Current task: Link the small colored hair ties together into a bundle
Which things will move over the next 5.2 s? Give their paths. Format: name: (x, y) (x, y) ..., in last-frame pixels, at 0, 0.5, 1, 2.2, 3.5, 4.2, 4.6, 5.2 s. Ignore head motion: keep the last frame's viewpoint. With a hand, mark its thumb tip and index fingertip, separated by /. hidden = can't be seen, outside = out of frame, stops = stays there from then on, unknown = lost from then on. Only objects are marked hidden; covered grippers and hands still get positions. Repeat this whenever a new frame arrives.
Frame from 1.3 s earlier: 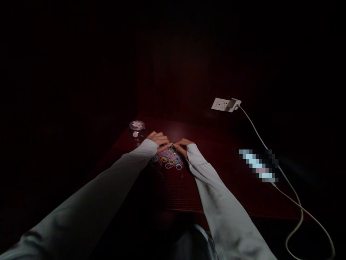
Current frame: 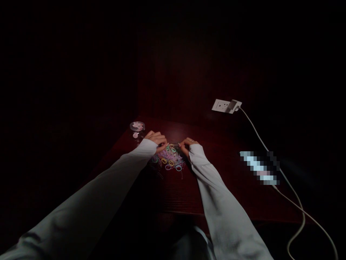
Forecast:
right hand: (179, 144)/(180, 148) (180, 141)/(180, 146) (189, 143)/(190, 146) (170, 159)/(169, 153) (173, 147)/(172, 149) (168, 156)/(167, 156) (168, 159)/(168, 158) (172, 147)/(169, 147)

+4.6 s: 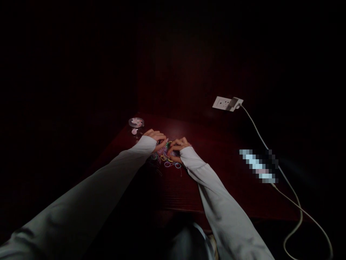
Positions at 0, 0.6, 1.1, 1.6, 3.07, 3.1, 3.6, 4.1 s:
pile of colored hair ties: (165, 155) (165, 155) (167, 154) (169, 154) (161, 153) (161, 153) (153, 152) hidden
left hand: (167, 139)/(162, 145) (167, 139)/(163, 144) (166, 160)/(173, 141) (165, 164)/(172, 145) (156, 139)/(159, 138) (156, 139)/(159, 138) (145, 120)/(149, 127) (148, 123)/(151, 130)
right hand: (167, 157)/(167, 155) (171, 144)/(169, 145) (176, 165)/(174, 145) (172, 157)/(171, 148) (163, 151)/(161, 141) (164, 151)/(161, 141) (153, 156)/(150, 144) unknown

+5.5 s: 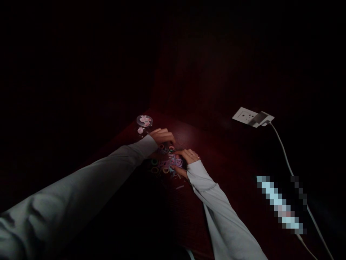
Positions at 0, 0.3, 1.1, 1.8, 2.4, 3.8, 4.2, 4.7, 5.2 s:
left hand: (173, 151)/(173, 147) (173, 157)/(176, 149) (173, 155)/(169, 154) (174, 152)/(175, 151) (175, 145)/(174, 147) (177, 146)/(170, 150) (176, 145)/(166, 150) (175, 147)/(164, 152) (180, 156)/(172, 155)
right hand: (171, 165)/(170, 154) (175, 157)/(174, 153) (178, 153)/(177, 151) (176, 156)/(173, 156) (171, 164)/(172, 155) (177, 153)/(173, 153) (179, 152)/(174, 154) (184, 147)/(179, 153) (179, 150)/(176, 159)

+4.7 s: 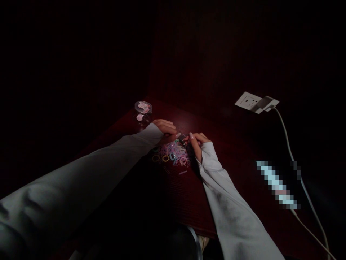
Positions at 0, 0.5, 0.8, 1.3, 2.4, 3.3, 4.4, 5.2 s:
small pink hair tie: (185, 139) (184, 139) (185, 139) (181, 143) (181, 144) (181, 139) (199, 142) hidden
left hand: (178, 133)/(167, 139) (183, 142)/(175, 142) (181, 138)/(171, 142) (181, 141)/(178, 141) (182, 145)/(176, 146) (180, 135)/(174, 141) (178, 136)/(171, 141) (179, 133)/(171, 139)
right hand: (187, 133)/(182, 140) (183, 136)/(179, 146) (185, 134)/(180, 143) (177, 144)/(178, 147) (175, 146)/(176, 148) (178, 141)/(178, 144) (201, 137)/(201, 141) (175, 146)/(178, 142)

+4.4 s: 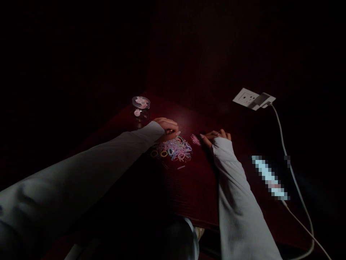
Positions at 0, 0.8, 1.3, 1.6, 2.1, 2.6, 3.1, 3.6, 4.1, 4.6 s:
small pink hair tie: hidden hidden hidden (178, 136) (183, 132) (185, 131) (185, 131) (184, 133) (198, 138) hidden
right hand: (200, 133)/(200, 137) (175, 141)/(177, 138) (172, 141)/(172, 139) (177, 135)/(177, 137) (184, 130)/(183, 134) (188, 126)/(185, 133) (188, 127)/(183, 133) (185, 129)/(184, 136) (200, 131)/(201, 137) (189, 136)/(189, 136)

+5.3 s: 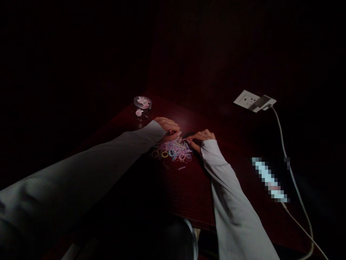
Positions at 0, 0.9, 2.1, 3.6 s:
small pink hair tie: (185, 140) (184, 135) (195, 134) hidden
right hand: (187, 140)/(185, 139) (184, 135)/(181, 137) (194, 133)/(193, 134) (168, 149)/(167, 148)

